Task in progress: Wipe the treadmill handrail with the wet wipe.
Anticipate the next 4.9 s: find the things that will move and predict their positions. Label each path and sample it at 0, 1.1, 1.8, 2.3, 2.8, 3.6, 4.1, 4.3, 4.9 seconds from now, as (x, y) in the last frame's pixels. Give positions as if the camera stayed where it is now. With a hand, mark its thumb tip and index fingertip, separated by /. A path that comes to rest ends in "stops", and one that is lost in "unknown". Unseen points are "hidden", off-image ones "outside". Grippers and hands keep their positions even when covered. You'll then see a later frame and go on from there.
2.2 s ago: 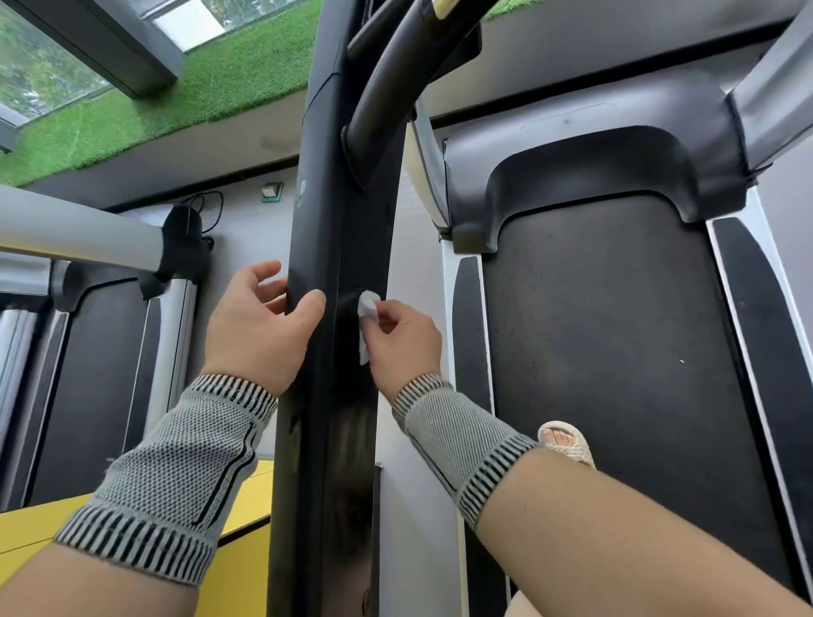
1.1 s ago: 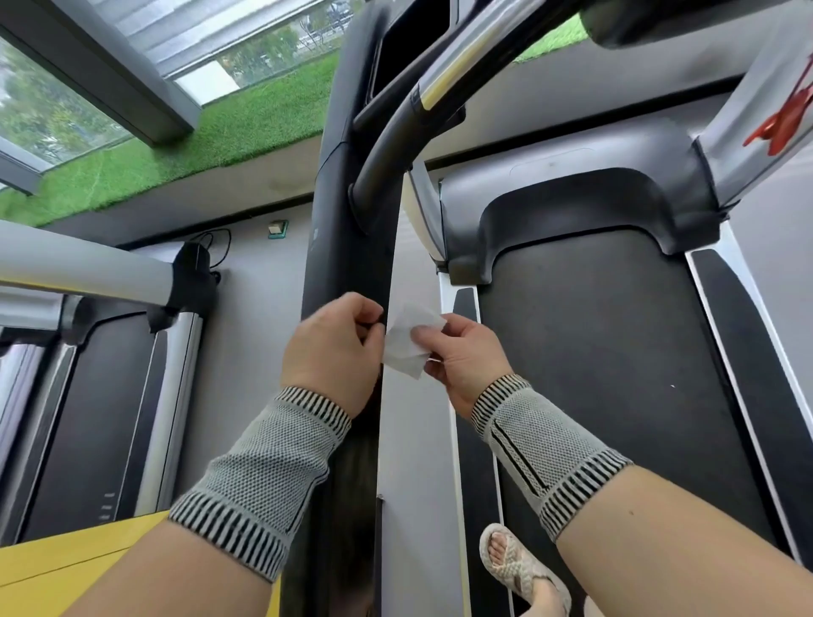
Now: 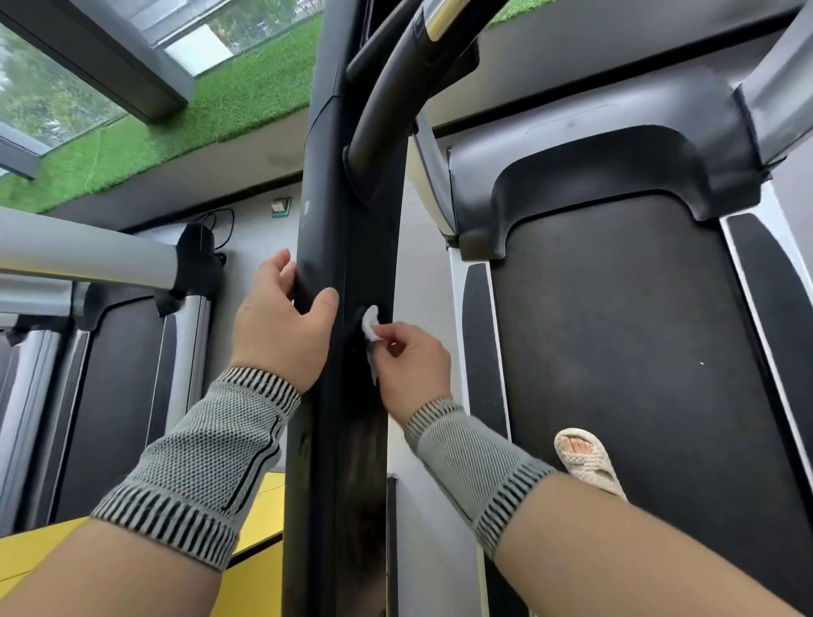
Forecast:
white wet wipe: (371, 331) (396, 323) (396, 346) (380, 313) (371, 291) (375, 259) (355, 216) (391, 262) (383, 273)
left hand: (327, 287)/(286, 245) (331, 288)/(287, 249) (330, 289)/(288, 249) (332, 290)/(290, 249) (331, 290)/(289, 249) (323, 257)/(277, 215) (334, 253)/(289, 203) (332, 254)/(289, 205) (339, 244)/(287, 202)
right hand: (374, 336)/(369, 326) (397, 320)/(392, 326) (403, 353)/(395, 351) (391, 325)/(379, 312) (381, 303)/(370, 285) (377, 254)/(369, 249) (358, 216)/(350, 202) (393, 241)/(386, 272) (390, 276)/(376, 265)

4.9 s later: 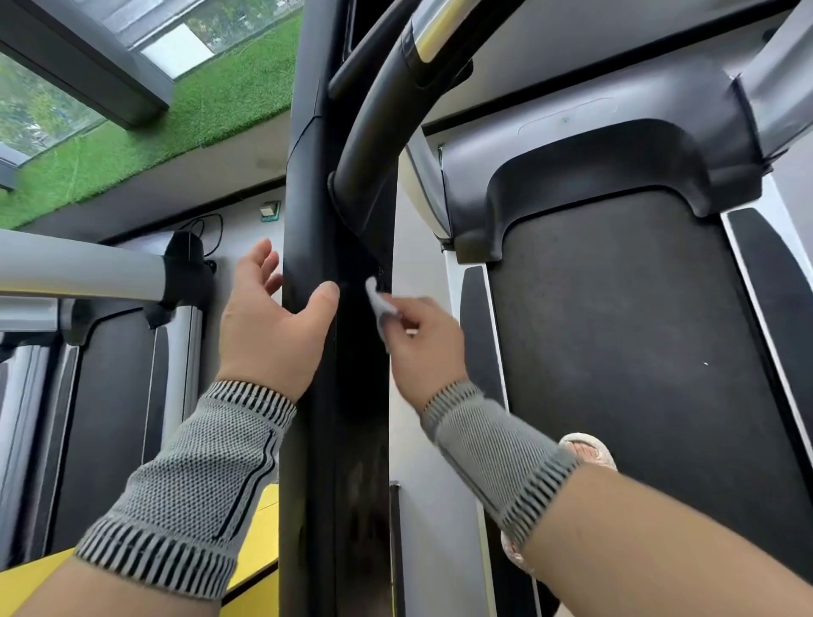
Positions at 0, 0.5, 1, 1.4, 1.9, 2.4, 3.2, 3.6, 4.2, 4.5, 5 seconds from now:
white wet wipe: (379, 304) (371, 298) (374, 225) (406, 189) (414, 225) (348, 147) (404, 240) (408, 224) (389, 262) (401, 384) (411, 333)
left hand: (329, 281)/(269, 235) (341, 267)/(294, 211) (333, 253)/(303, 204) (325, 246)/(307, 200) (327, 248)/(306, 201) (324, 254)/(309, 204) (324, 251)/(311, 205) (327, 247)/(314, 203) (317, 291)/(297, 243) (302, 356)/(284, 314) (284, 409)/(274, 368)
right hand: (386, 308)/(371, 295) (381, 311)/(368, 296) (384, 235)/(372, 219) (409, 182)/(399, 197) (419, 214)/(409, 221) (369, 185)/(364, 183) (404, 240)/(399, 239) (411, 224)/(402, 224) (394, 261)/(384, 256) (398, 368)/(394, 376) (413, 317)/(415, 308)

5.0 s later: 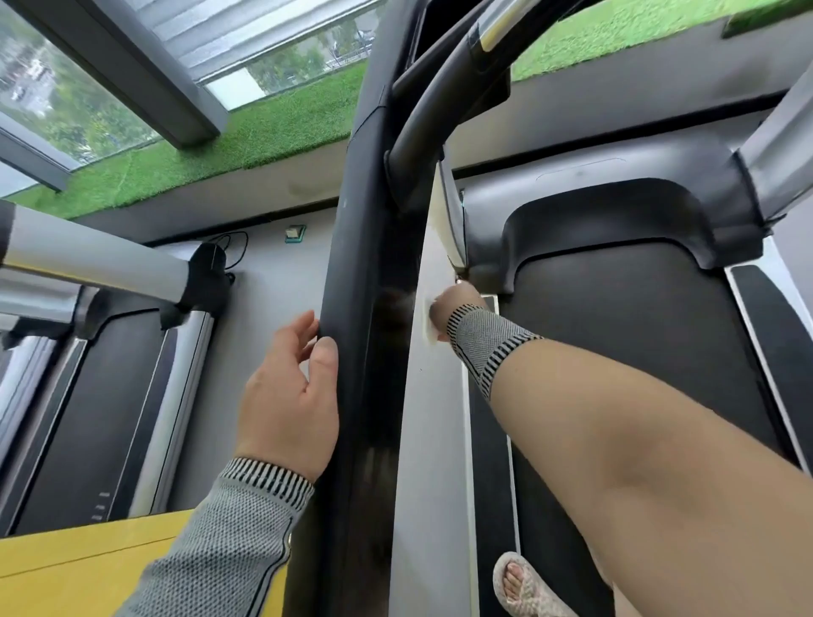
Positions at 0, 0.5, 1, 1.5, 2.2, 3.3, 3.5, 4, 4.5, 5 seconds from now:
white wet wipe: (431, 321) (468, 346) (473, 315) (414, 272) (467, 299) (384, 525) outside outside outside outside
left hand: (324, 334)/(317, 303) (322, 427)/(314, 384) (423, 362)/(425, 306) (440, 341)/(430, 301) (448, 343)/(437, 305) (366, 471)/(412, 522) outside outside outside outside
right hand: (436, 304)/(437, 300) (471, 344)/(462, 341) (472, 300)/(465, 326) (420, 277)/(413, 269) (468, 285)/(467, 316) (400, 513)/(379, 529) outside outside outside outside

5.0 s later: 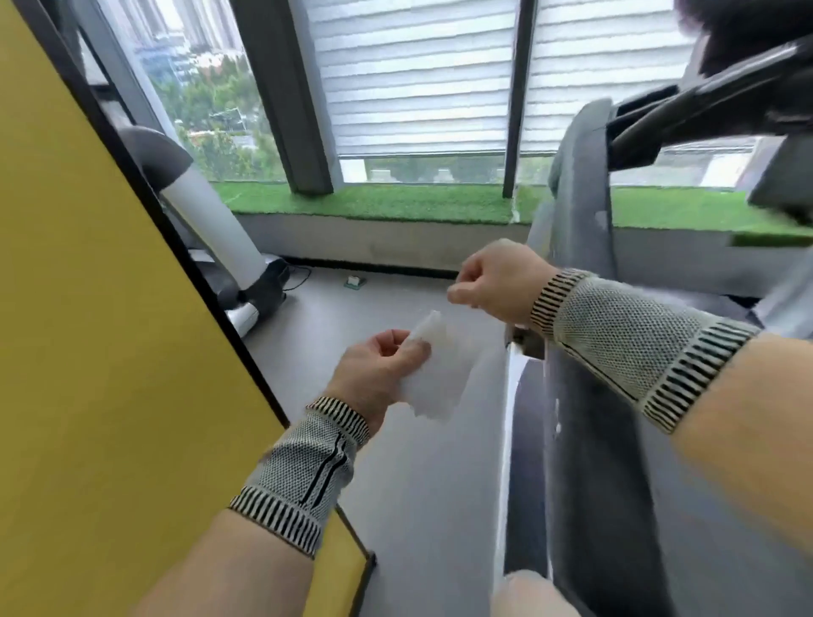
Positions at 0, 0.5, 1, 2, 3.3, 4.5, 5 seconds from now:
white wet wipe: (438, 366) (529, 453) (546, 516) (560, 488) (563, 423) (557, 413) (554, 438)
left hand: (428, 345)/(424, 346) (527, 475)/(516, 477) (551, 527)/(547, 507) (561, 513)/(567, 474) (567, 448)/(570, 414) (557, 432)/(563, 404) (557, 451)/(562, 423)
right hand: (444, 293)/(458, 302) (570, 335)/(562, 327) (599, 371)/(595, 357) (624, 375)/(611, 351) (584, 357)/(595, 324) stops

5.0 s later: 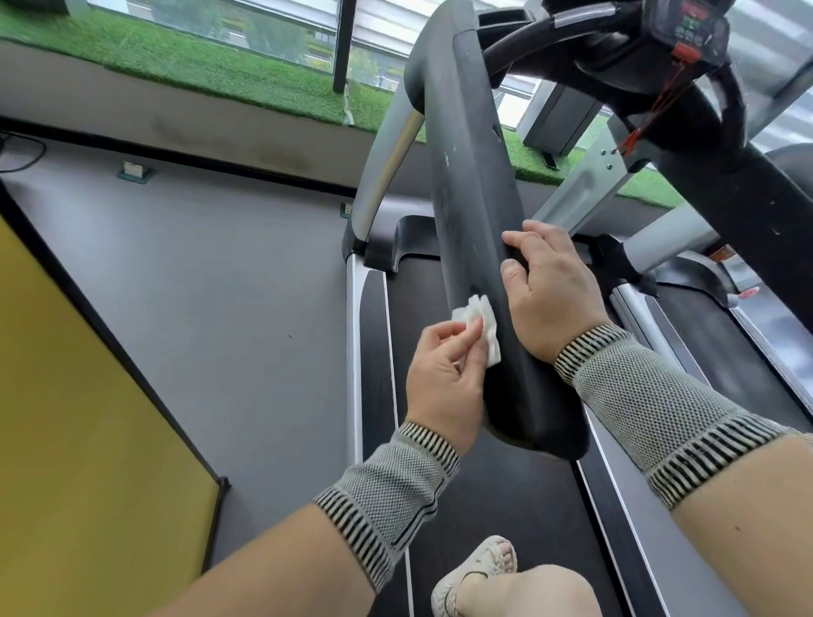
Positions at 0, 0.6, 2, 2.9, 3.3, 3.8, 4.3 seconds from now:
white wet wipe: (480, 326) (469, 298) (389, 286) (399, 299) (474, 392) (459, 305) (489, 309)
left hand: (483, 336)/(487, 313) (473, 305)/(477, 288) (371, 269)/(374, 273) (401, 306)/(388, 307) (458, 404)/(469, 398) (441, 320)/(446, 317) (469, 332)/(484, 314)
right hand: (510, 255)/(509, 228) (507, 256)/(508, 227) (403, 273)/(410, 267) (412, 276)/(416, 282) (521, 244)/(527, 262) (512, 242)/(517, 257) (513, 242)/(517, 256)

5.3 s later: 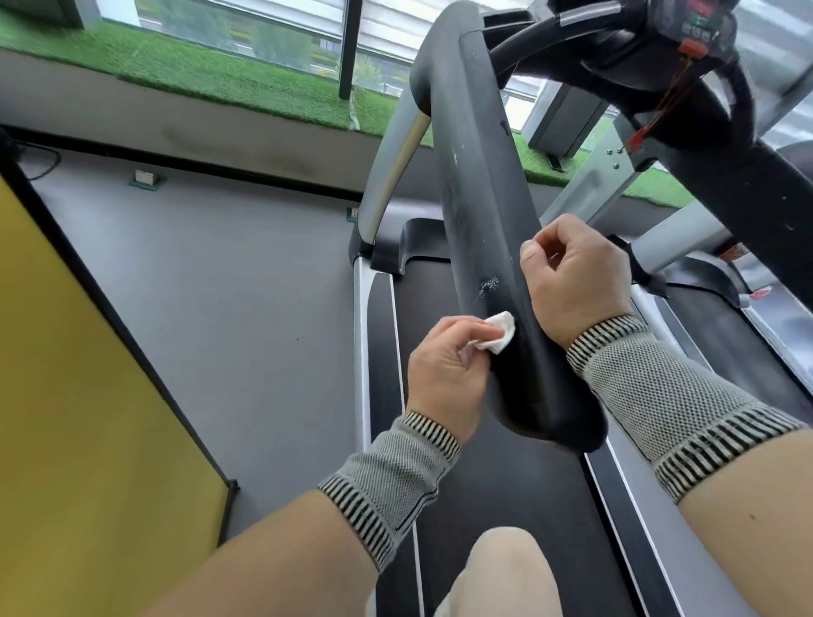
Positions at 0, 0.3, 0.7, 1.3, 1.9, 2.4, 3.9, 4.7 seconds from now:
white wet wipe: (497, 332) (491, 270) (504, 269) (480, 244) (460, 244) (456, 285) (472, 311) (475, 239)
left hand: (478, 352)/(501, 337) (467, 289)/(489, 277) (483, 287)/(502, 274) (471, 256)/(487, 249) (458, 253)/(464, 250) (464, 287)/(462, 292) (459, 322)/(475, 309) (464, 249)/(476, 242)
right hand: (530, 236)/(535, 250) (531, 239)/(534, 254) (540, 234)/(533, 233) (541, 200)/(527, 188) (543, 202)/(528, 197) (533, 203)/(519, 198) (530, 178)/(516, 179) (534, 177)/(520, 180)

